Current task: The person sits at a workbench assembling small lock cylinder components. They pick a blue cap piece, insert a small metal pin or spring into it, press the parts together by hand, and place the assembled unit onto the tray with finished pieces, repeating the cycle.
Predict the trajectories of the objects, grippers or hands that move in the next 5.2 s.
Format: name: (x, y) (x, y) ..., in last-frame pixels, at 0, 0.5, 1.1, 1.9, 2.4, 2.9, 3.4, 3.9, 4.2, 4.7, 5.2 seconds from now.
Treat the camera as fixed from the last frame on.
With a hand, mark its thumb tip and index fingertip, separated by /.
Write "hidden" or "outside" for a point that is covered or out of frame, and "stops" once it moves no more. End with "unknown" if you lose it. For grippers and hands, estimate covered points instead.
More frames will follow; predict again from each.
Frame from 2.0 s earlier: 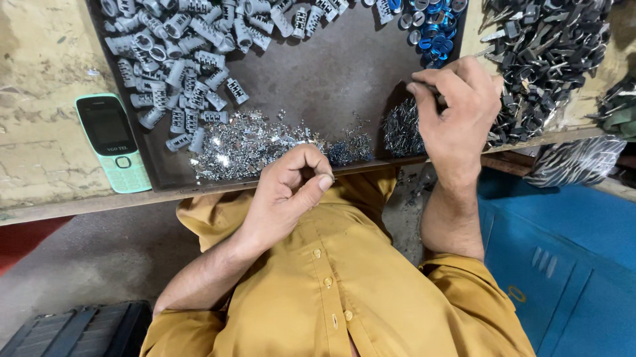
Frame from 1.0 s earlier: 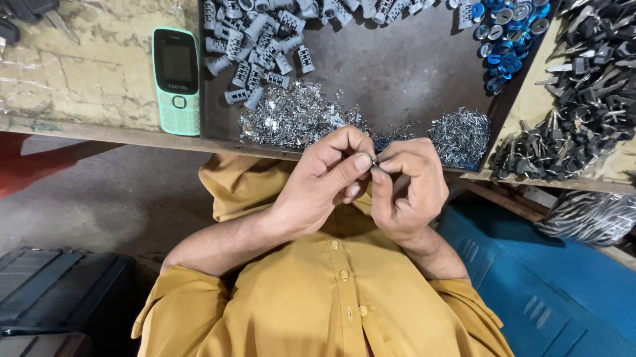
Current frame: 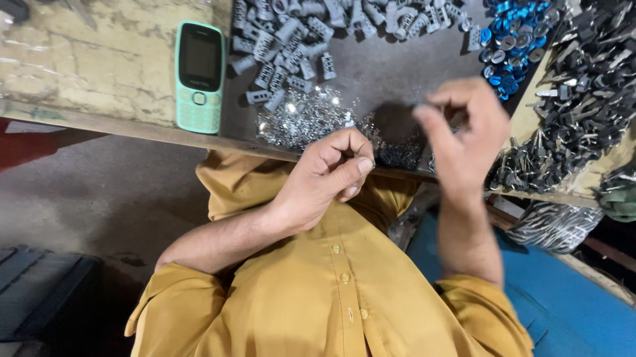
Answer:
grey lock cylinder: hidden (402, 64) (377, 169) (373, 181) (363, 166) hidden hidden hidden hidden (375, 171) (374, 172)
small metal lock piece: (374, 165) (351, 159) (370, 169) hidden hidden hidden hidden hidden hidden hidden hidden
left hand: (369, 163)/(361, 169) (349, 161)/(341, 164) (363, 168)/(357, 169) (363, 183)/(348, 182) (359, 178)/(356, 171) (352, 165)/(354, 156) (350, 163)/(354, 155) (349, 158)/(354, 151) (350, 156)/(353, 149) (371, 180)/(373, 174) (370, 175)/(369, 175)
right hand: (414, 109)/(428, 108) (382, 63)/(389, 35) (375, 166)/(383, 155) (374, 175)/(381, 166) (350, 184)/(370, 164) (482, 50)/(483, 26) (491, 52)/(492, 36) (493, 29)/(488, 23) (511, 55)/(501, 52) (381, 178)/(387, 160) (388, 177)/(394, 162)

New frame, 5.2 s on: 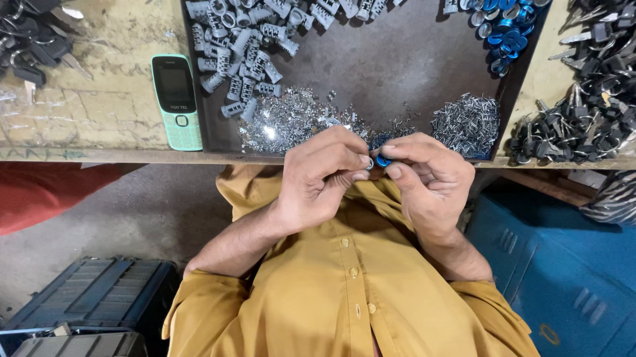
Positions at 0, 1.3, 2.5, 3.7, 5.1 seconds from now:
grey lock cylinder: (369, 164) (369, 169) (347, 144) hidden (358, 25)
blue metal cap: (383, 160) (379, 173) (359, 148) hidden (370, 27)
black-headed keys on a ring: hidden hidden (593, 78) (392, 172) (384, 25)
left hand: (366, 167)/(361, 168) (377, 180)/(380, 164) (354, 151)/(351, 134) (360, 179)/(381, 156) (308, 123)/(301, 113)
right hand: (388, 167)/(391, 150) (376, 174)/(426, 158) (565, 64)/(585, 59) (385, 176)/(393, 168) (358, 93)/(357, 83)

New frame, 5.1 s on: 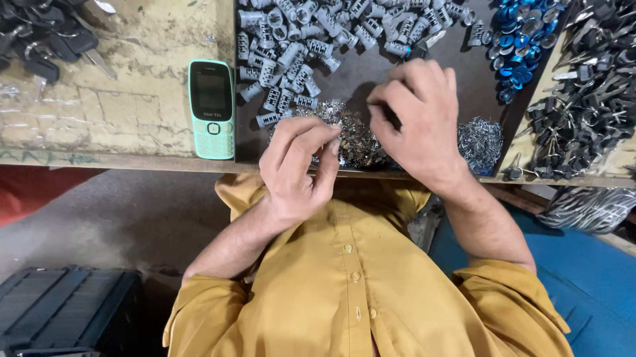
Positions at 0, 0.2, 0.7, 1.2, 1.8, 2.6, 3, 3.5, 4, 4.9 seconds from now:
small metal lock piece: hidden hidden hidden hidden hidden (412, 183) (412, 182) (405, 178) (392, 185) (414, 183)
left hand: (333, 136)/(332, 127) (369, 180)/(364, 166) (383, 195)/(377, 189) (378, 184)/(371, 183) (381, 184)/(373, 179) (403, 183)/(397, 181) (407, 183)/(399, 181) (400, 179)/(396, 180) (388, 184)/(384, 184) (407, 183)/(402, 184)
right hand: (375, 108)/(377, 100) (381, 172)/(387, 171) (389, 198)/(405, 188) (427, 135)/(421, 121) (449, 123)/(458, 120) (422, 183)/(423, 180) (420, 182)/(421, 176) (469, 150)/(480, 135) (489, 143)/(495, 148) (411, 183)/(426, 182)

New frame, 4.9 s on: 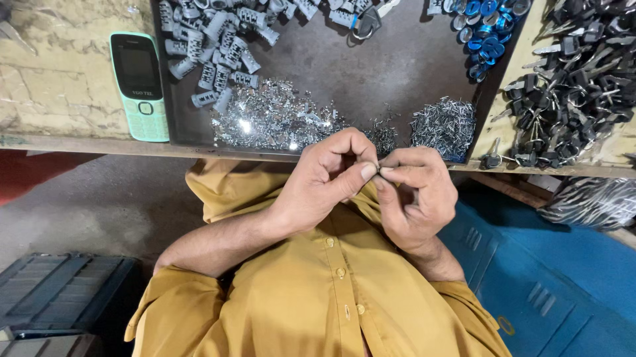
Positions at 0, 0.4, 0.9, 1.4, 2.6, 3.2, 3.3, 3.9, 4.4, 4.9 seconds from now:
grey lock cylinder: (435, 6) (435, 6) (426, 34) (374, 157) (354, 161) (354, 162) (354, 162) (355, 163) (350, 167) (332, 157)
blue metal cap: hidden hidden hidden hidden hidden hidden hidden (361, 159) (353, 166) (346, 157)
small metal lock piece: (378, 170) (375, 168) (356, 160) (364, 165) hidden hidden hidden hidden hidden hidden
left hand: (370, 170)/(366, 170) (367, 168)/(363, 168) (352, 163)/(346, 164) (357, 164)/(354, 165) (350, 170)/(353, 156) (340, 155)/(337, 149) (340, 154)/(339, 147) (354, 172)/(349, 163) (352, 173)/(344, 163) (338, 160)/(340, 152)
right hand: (375, 170)/(390, 169) (380, 165)/(393, 152) (414, 27)/(424, 13) (380, 158)/(391, 139) (365, 166)/(371, 155) (457, 51)/(463, 25) (456, 23)/(456, 2) (358, 169)/(361, 147) (360, 169)/(362, 156) (333, 184)/(348, 148)

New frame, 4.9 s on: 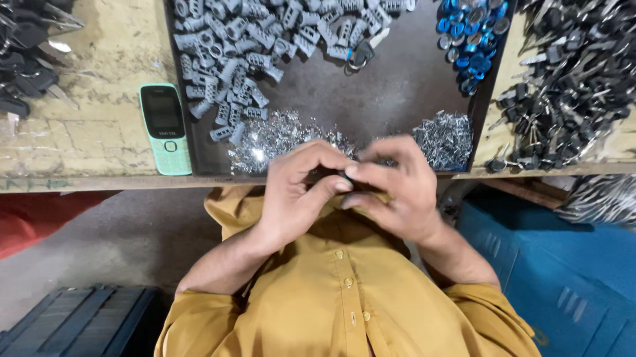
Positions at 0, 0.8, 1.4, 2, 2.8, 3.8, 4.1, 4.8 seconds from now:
grey lock cylinder: (338, 53) (338, 53) (356, 196) hidden hidden hidden hidden hidden
blue metal cap: (350, 55) (350, 55) (361, 208) hidden hidden hidden hidden hidden
black-headed keys on a ring: (363, 54) (364, 69) (353, 183) (361, 186) hidden hidden hidden hidden
grey lock cylinder: (340, 176) (330, 161) (321, 166) (338, 177) hidden hidden hidden hidden
blue metal cap: (353, 174) (342, 161) (334, 169) (349, 176) hidden hidden hidden hidden
left hand: (346, 177)/(347, 170) (344, 167)/(341, 151) (340, 174)/(339, 155) (353, 203)/(338, 150) (302, 151)/(294, 142) (337, 188)/(329, 186) (340, 189)/(331, 190) (367, 180)/(363, 179)
right hand: (343, 200)/(354, 166) (373, 78)/(373, 57) (365, 180)/(361, 170) (366, 172)/(364, 153) (353, 120)/(353, 114) (398, 141)/(396, 126) (392, 132)/(389, 119) (381, 180)/(384, 176)

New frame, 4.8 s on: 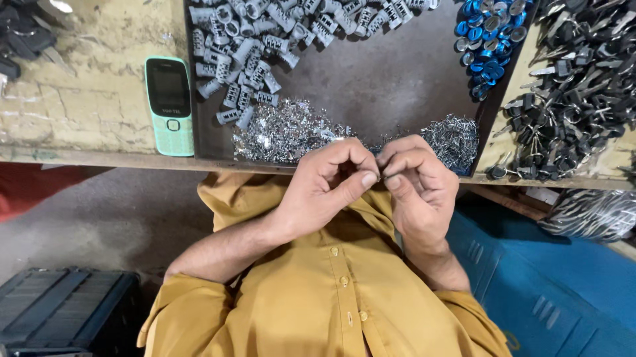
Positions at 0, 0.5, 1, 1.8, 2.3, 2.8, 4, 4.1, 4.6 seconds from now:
small metal lock piece: (381, 177) (386, 176) (384, 179) (370, 183) (390, 180) (392, 177) (377, 170) (370, 168) (354, 160)
left hand: (371, 177)/(367, 176) (378, 176)/(372, 176) (381, 180)/(377, 181) (366, 182)/(362, 184) (382, 174)/(384, 179) (384, 173)/(385, 179) (372, 170)/(365, 173) (366, 169)/(360, 171) (350, 161)/(343, 165)
right hand: (385, 178)/(389, 175) (390, 182)/(393, 172) (401, 177)/(407, 160) (484, 140)/(483, 146) (390, 181)/(403, 180) (393, 181)/(406, 180) (420, 77)/(433, 51) (389, 54)/(396, 29) (371, 140)/(380, 121)

